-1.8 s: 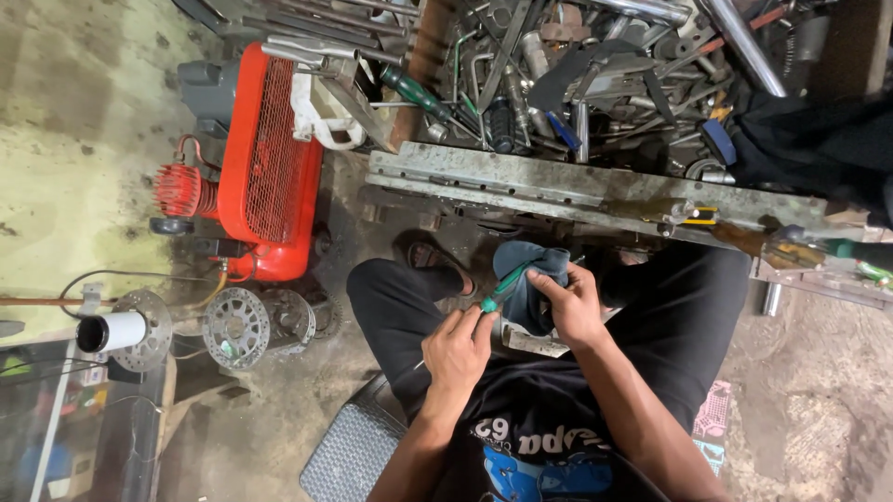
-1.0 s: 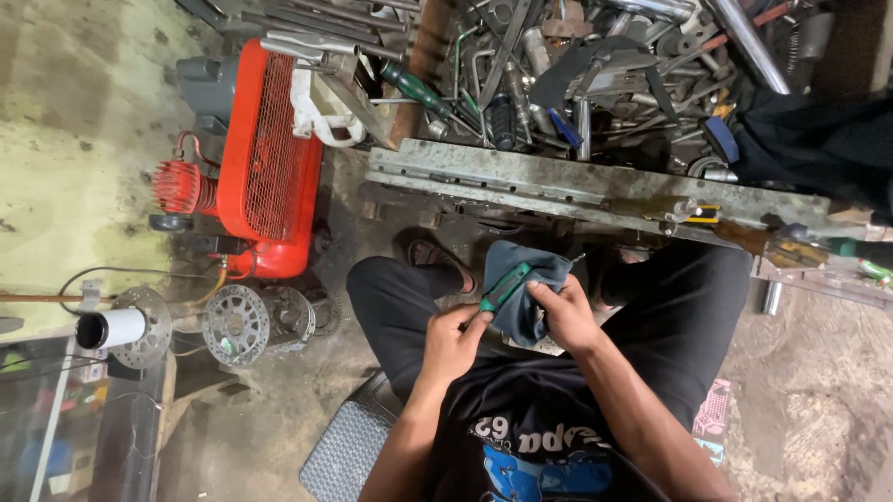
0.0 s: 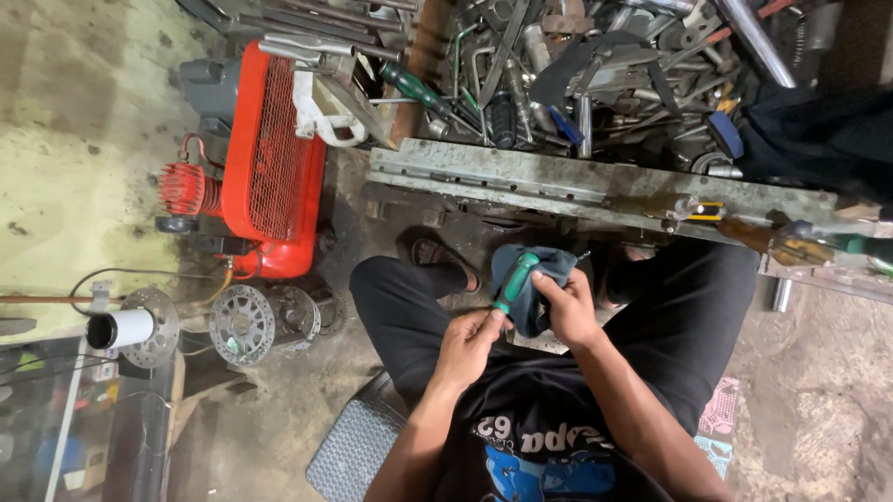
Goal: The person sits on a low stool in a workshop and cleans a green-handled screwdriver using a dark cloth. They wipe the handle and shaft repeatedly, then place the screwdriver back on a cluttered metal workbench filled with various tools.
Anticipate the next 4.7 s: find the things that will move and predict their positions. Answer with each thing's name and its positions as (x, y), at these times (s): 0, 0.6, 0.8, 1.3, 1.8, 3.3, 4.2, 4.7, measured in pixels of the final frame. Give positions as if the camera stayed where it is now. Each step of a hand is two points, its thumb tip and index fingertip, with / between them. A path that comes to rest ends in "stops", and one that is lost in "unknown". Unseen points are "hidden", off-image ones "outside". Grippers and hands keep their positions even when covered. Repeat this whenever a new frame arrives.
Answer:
green-handled screwdriver: (502, 304) (501, 296) (497, 294) (496, 287) (497, 301) (490, 299) (484, 303) (478, 308)
dark blue-grey cloth: (533, 287) (533, 278) (526, 276) (510, 281) (521, 271) (522, 268) (523, 279) (527, 290)
left hand: (499, 312)/(508, 326) (499, 307)/(502, 312) (497, 305)/(500, 314) (492, 307)/(499, 321) (488, 311)/(506, 328) (488, 308)/(488, 307) (475, 310)/(476, 311) (469, 316)/(467, 310)
right hand: (537, 274)/(529, 269) (539, 263)/(525, 271) (525, 270)/(517, 269) (505, 283)/(504, 278) (518, 264)/(510, 264) (524, 263)/(522, 267) (528, 279)/(521, 279) (531, 279)/(526, 286)

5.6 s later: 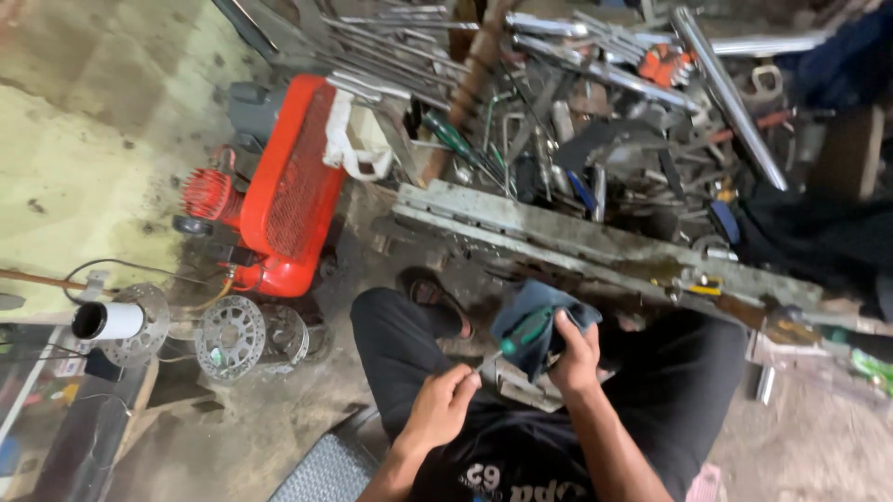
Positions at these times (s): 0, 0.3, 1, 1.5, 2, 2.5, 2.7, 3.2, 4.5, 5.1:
green-handled screwdriver: (508, 346) (513, 346) (516, 343) (525, 330) (521, 324) (518, 333) (517, 326) (524, 315) (509, 315) (527, 309)
dark blue-grey cloth: (541, 325) (544, 320) (532, 334) (521, 357) (528, 347) (522, 354) (522, 351) (529, 343) (535, 331) (527, 333)
left hand: (475, 372)/(474, 374) (483, 384)/(485, 392) (492, 388)/(495, 404) (498, 387)/(503, 405) (497, 377)/(502, 394) (500, 383)/(507, 403) (498, 377)/(503, 400) (507, 366)/(495, 366) (497, 376)/(506, 374) (497, 372)/(499, 367)
right hand: (559, 313)/(553, 299) (541, 317)/(545, 299) (546, 316)/(531, 319) (529, 341)/(524, 340) (531, 337)/(527, 335) (524, 346)/(519, 332) (519, 343)/(517, 330) (517, 330)/(526, 317) (546, 319)/(538, 313) (535, 318)/(527, 318)

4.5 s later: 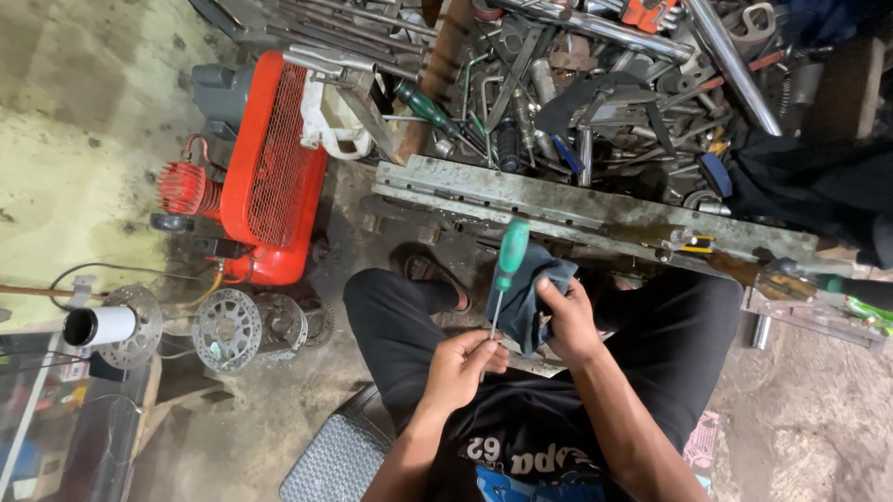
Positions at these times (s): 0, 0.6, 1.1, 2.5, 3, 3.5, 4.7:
green-handled screwdriver: (502, 282) (520, 274) (517, 277) (519, 307) (510, 305) (508, 295) (532, 265)
dark blue-grey cloth: (529, 296) (521, 298) (525, 294) (554, 282) (550, 281) (510, 301) (526, 290)
left hand: (493, 343)/(503, 341) (493, 339)/(494, 334) (493, 342)/(491, 337) (479, 344)/(480, 338) (468, 334)/(462, 331) (483, 335)/(482, 341) (508, 332)/(513, 340)
right hand: (540, 283)/(532, 277) (528, 283)/(520, 284) (538, 272)/(530, 274) (573, 260)/(556, 272) (558, 258)/(549, 271) (537, 280)/(520, 283) (530, 284)/(520, 277)

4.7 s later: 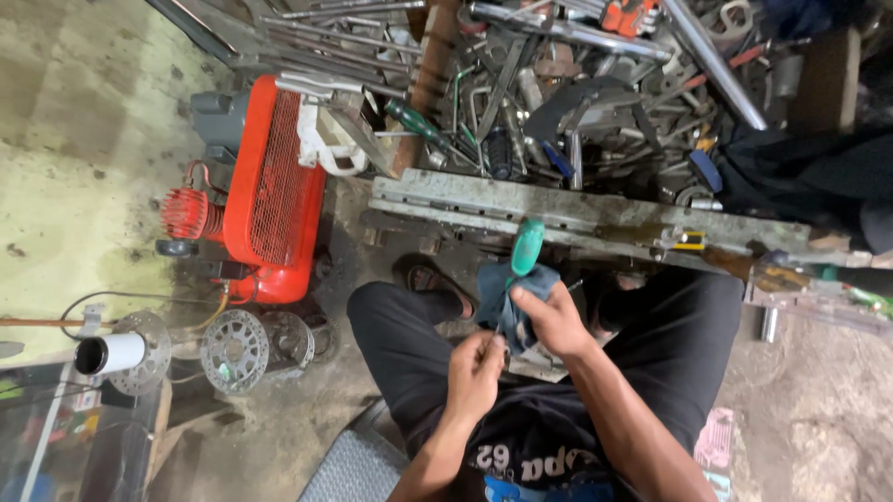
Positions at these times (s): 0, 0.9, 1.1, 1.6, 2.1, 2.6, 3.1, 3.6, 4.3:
green-handled screwdriver: (518, 273) (484, 330) (477, 329) (476, 338) (468, 328) (466, 327) (415, 314) (414, 297) (400, 281)
dark blue-grey cloth: (512, 298) (502, 355) (497, 353) (498, 355) (491, 348) (488, 351) (504, 357) (506, 347) (519, 362)
left hand: (498, 341)/(504, 349) (468, 317)/(480, 295) (474, 326)/(474, 306) (472, 338)/(470, 312) (465, 330)/(460, 315) (475, 328)/(467, 320) (412, 306)/(403, 304) (433, 310)/(432, 295) (435, 304)/(443, 294)
right hand: (515, 292)/(506, 286) (494, 344)/(494, 353) (489, 347)/(487, 353) (490, 356)/(491, 362) (486, 352)/(489, 347) (487, 355)/(493, 347) (515, 364)/(510, 352) (508, 355)/(509, 349) (528, 369)/(524, 357)

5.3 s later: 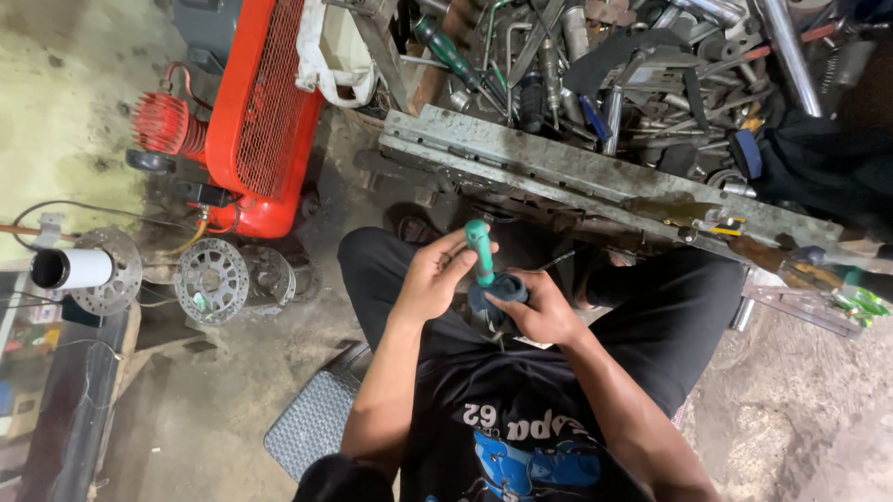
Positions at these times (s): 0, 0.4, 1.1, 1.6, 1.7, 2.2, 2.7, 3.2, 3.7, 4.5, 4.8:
green-handled screwdriver: (486, 276) (473, 266) (446, 243) (428, 234) (424, 235) (369, 195) (462, 224) (446, 217) (514, 253) (528, 242) (547, 252)
dark blue-grey cloth: (497, 298) (500, 300) (502, 306) (505, 308) (506, 306) (511, 313) (514, 276) (502, 272) (560, 261) (527, 245) (534, 252)
left hand: (475, 256)/(481, 228) (451, 243)/(455, 219) (414, 221)/(418, 199) (398, 208)/(401, 192) (393, 210)/(392, 196) (414, 225)/(425, 225) (504, 283)/(476, 268) (489, 266)/(459, 267) (496, 275)/(501, 285) (516, 277)/(519, 274) (526, 285)/(531, 292)
right hand: (491, 299)/(495, 299) (494, 303)/(497, 303) (498, 310)/(497, 309) (498, 304)/(497, 314) (498, 306)/(499, 315) (506, 315)/(499, 311) (535, 265)/(515, 257) (498, 287)/(503, 263) (556, 268)/(558, 261) (541, 239)/(532, 241) (554, 239)/(540, 241)

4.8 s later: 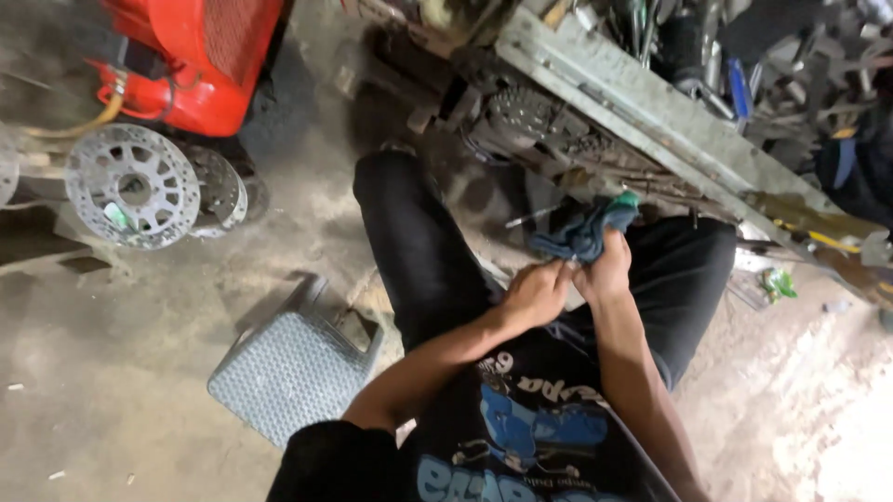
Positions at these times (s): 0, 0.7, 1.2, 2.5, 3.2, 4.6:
green-handled screwdriver: (597, 234) (585, 246) (583, 251) (566, 252) (536, 249) (558, 266)
dark blue-grey cloth: (582, 231) (599, 232) (604, 233) (579, 235) (545, 245) (597, 239)
left hand: (568, 267)/(565, 272) (549, 260)/(553, 252) (558, 259)/(559, 254) (560, 260)/(545, 261) (527, 251)/(500, 254) (550, 273)/(524, 278)
right hand: (610, 223)/(591, 221) (619, 228)/(615, 218) (622, 231)/(611, 220) (618, 224)/(606, 204) (563, 225)/(544, 225) (615, 215)/(595, 208)

